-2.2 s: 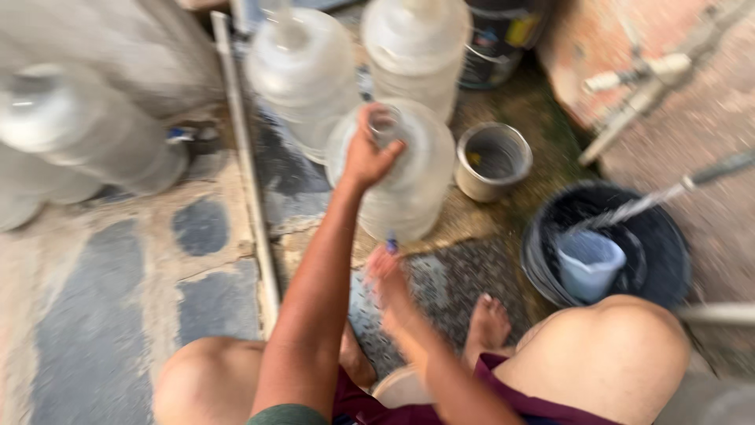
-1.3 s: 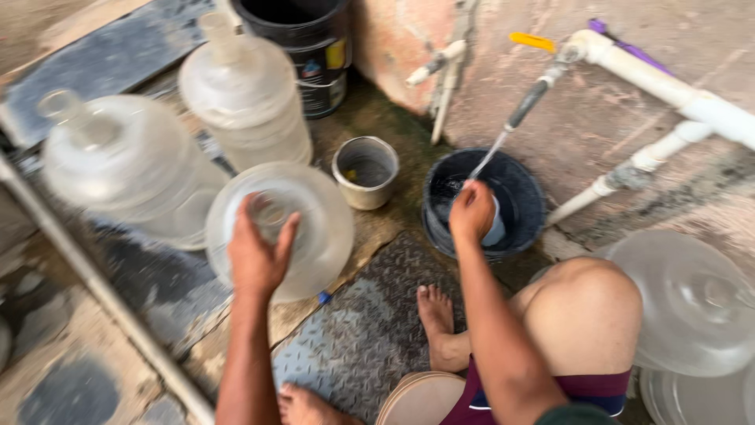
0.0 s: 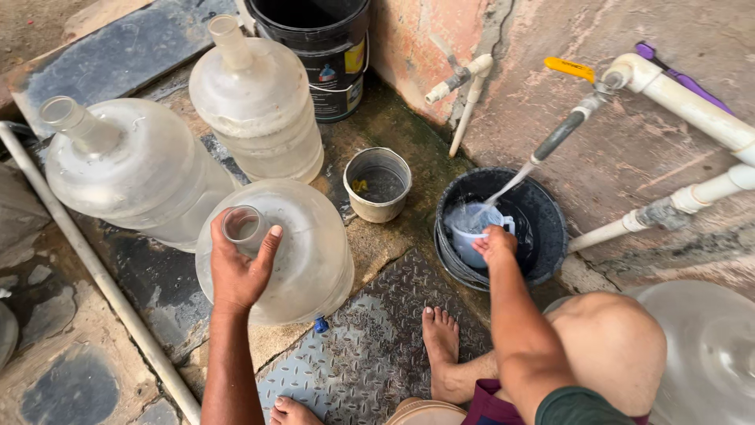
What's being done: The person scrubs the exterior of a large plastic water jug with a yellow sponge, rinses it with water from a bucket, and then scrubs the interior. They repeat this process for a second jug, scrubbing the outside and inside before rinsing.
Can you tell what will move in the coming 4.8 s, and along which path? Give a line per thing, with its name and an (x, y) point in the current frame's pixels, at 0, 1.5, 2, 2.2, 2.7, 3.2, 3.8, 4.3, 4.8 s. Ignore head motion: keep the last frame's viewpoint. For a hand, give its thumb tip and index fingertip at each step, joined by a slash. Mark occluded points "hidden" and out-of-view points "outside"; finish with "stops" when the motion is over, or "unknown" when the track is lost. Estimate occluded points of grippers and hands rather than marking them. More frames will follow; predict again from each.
clear plastic water jug with blue spigot: (277, 251) (275, 236) (264, 231) (258, 231) (246, 210) (265, 232) (287, 261) (255, 280) (277, 286)
pale blue plastic mug: (477, 233) (433, 143) (485, 233) stops
yellow sponge: (360, 185) (360, 185) (360, 185) (360, 185) (344, 194) (321, 207) (258, 261) (207, 304) (289, 250)
left hand: (277, 229)/(239, 209) (298, 166)/(271, 161) (250, 176)/(227, 172) (246, 175)/(216, 169) (239, 180)/(199, 174) (271, 188)/(231, 179) (288, 276)/(268, 249) (143, 378)/(113, 378) (181, 362)/(156, 358)
right hand: (485, 225)/(485, 227) (452, 166)/(462, 170) (570, 124)/(574, 144) (549, 60)/(550, 66) (370, 183)/(375, 181) (310, 204)/(304, 177) (330, 195)/(324, 181) (282, 269)/(273, 247) (296, 247)/(286, 231)

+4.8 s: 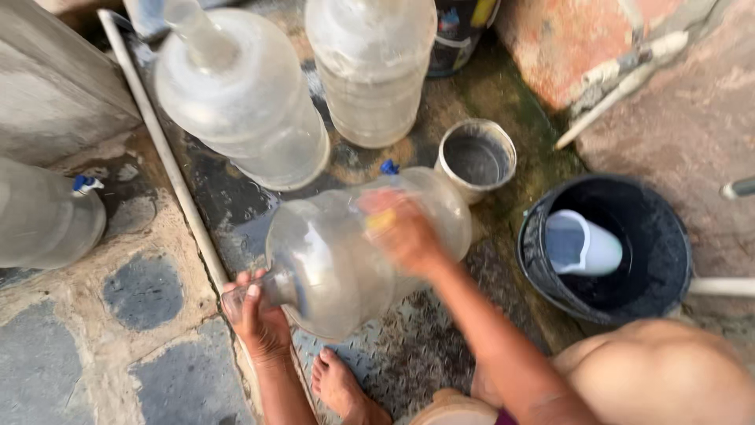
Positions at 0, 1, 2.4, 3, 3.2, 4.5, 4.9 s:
clear plastic water jug with blue spigot: (360, 251) (365, 277) (361, 278) (352, 299) (353, 301) (346, 260) (347, 261)
yellow sponge: (380, 220) hidden (342, 224) (433, 230) (315, 285) (416, 246) (392, 280)
left hand: (259, 298)/(238, 287) (252, 314)/(237, 293) (242, 285)/(220, 273) (222, 318)/(204, 310) (213, 316)/(198, 306) (356, 249)/(332, 230) (352, 249)/(334, 233)
right hand: (388, 219)/(381, 200) (391, 242)/(403, 215) (399, 229)/(393, 214) (411, 238)/(414, 221) (399, 238)/(411, 222) (407, 257)/(411, 248) (379, 301)/(401, 264)

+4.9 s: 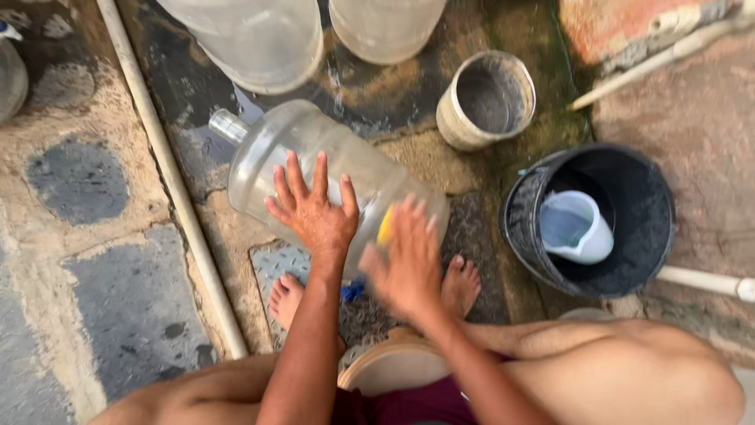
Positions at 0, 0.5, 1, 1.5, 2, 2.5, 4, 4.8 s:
clear plastic water jug with blue spigot: (336, 195) (340, 196) (333, 196) (338, 191) (342, 185) (343, 182) (360, 183) (365, 184)
yellow sponge: (387, 224) (383, 207) (427, 189) (431, 167) (434, 183) (448, 204) (431, 179) (455, 155)
left hand: (343, 181)/(323, 159) (345, 186)/(327, 166) (344, 175)/(322, 151) (357, 170)/(334, 150) (366, 156)/(333, 132) (343, 139)/(306, 138) (422, 166)/(426, 161) (430, 156)/(439, 140)
right hand: (370, 246)/(398, 207) (370, 230)/(393, 194) (420, 214)/(434, 183) (429, 173)/(433, 166) (433, 201)/(431, 188) (440, 211)/(444, 199) (435, 205)/(439, 201) (455, 187)/(459, 173)

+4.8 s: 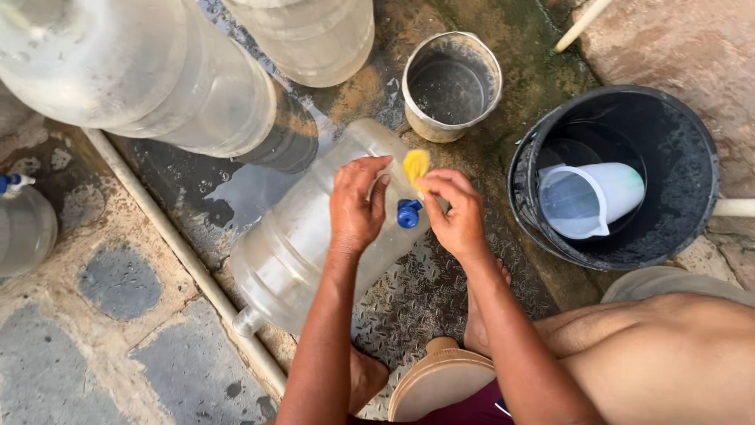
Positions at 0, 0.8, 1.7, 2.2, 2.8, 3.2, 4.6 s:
yellow sponge: (416, 166) (411, 202) (431, 209) (428, 217) (428, 225) (411, 227) (404, 224)
left hand: (385, 180)/(387, 163) (380, 189)/(380, 166) (382, 185)/(381, 164) (379, 180)/(379, 159) (389, 230)/(401, 200) (409, 237)/(415, 209) (411, 235)/(413, 205)
right hand: (427, 197)/(426, 183) (427, 207)/(416, 205) (446, 215)/(441, 205) (431, 227)/(434, 212) (429, 228)/(428, 211) (416, 236)/(413, 227) (417, 231)/(401, 225)

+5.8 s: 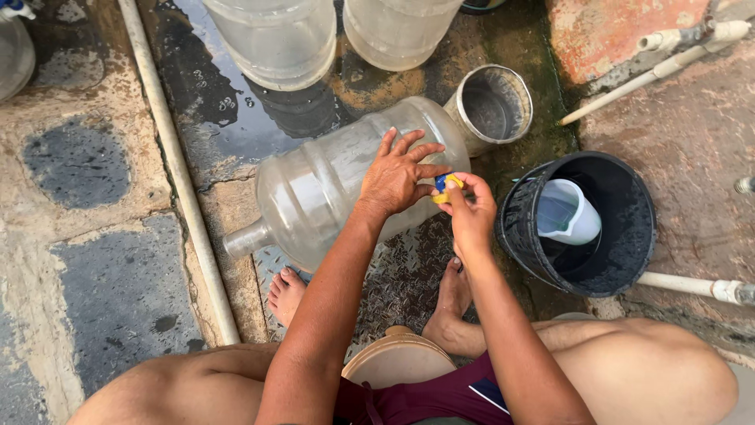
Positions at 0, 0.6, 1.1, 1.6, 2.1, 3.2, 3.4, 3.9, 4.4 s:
pale blue plastic mug: (567, 213) (567, 213) (567, 213) (567, 213) (567, 213) (577, 194) (538, 178) (582, 222) (582, 222)
yellow sponge: (448, 189) (447, 191) (444, 177) (450, 186) (452, 193) hidden hidden (401, 161) hidden
left hand: (434, 197)/(447, 172) (432, 198)/(443, 165) (435, 193)/(448, 170) (430, 192)/(447, 167) (429, 196)/(444, 163) (425, 146)/(433, 129) (445, 165)/(449, 140) (395, 173)/(388, 127) (216, 242)/(227, 246)
right hand: (451, 183)/(456, 175) (454, 183)/(456, 180) (447, 193)/(438, 185) (453, 187)/(447, 180) (454, 187)/(459, 181) (582, 193)/(592, 157) (537, 178)/(527, 143) (454, 167)/(461, 144) (347, 167)/(363, 128)

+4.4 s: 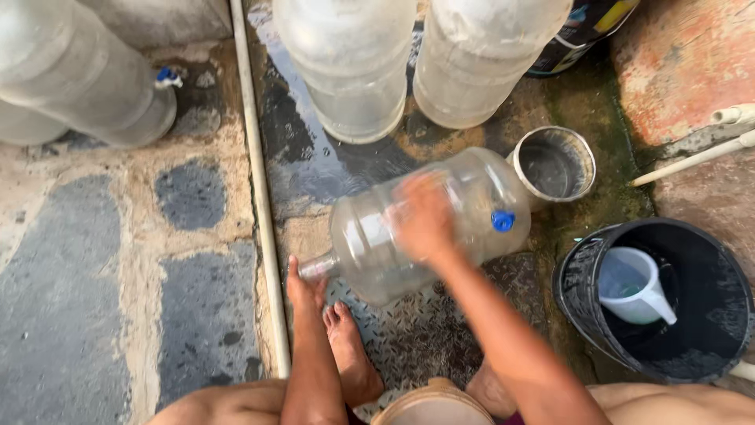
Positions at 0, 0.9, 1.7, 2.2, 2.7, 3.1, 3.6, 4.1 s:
clear plastic water jug with blue spigot: (422, 224) (457, 193) (374, 252) (366, 259) (379, 237) (445, 217) (433, 196) (404, 198)
left hand: (286, 262)/(295, 267) (512, 179)/(507, 149) (227, 242)/(220, 226) (213, 241)/(206, 236) (258, 243)/(261, 242) (326, 231)/(341, 231) (348, 189)/(338, 132) (333, 209)/(307, 139)
right hand: (398, 209)/(418, 176) (497, 179)/(509, 147) (397, 208)/(411, 175) (458, 225)/(476, 218) (489, 252)/(461, 249) (570, 237)/(568, 215) (531, 232)/(533, 212) (502, 321)/(523, 338)

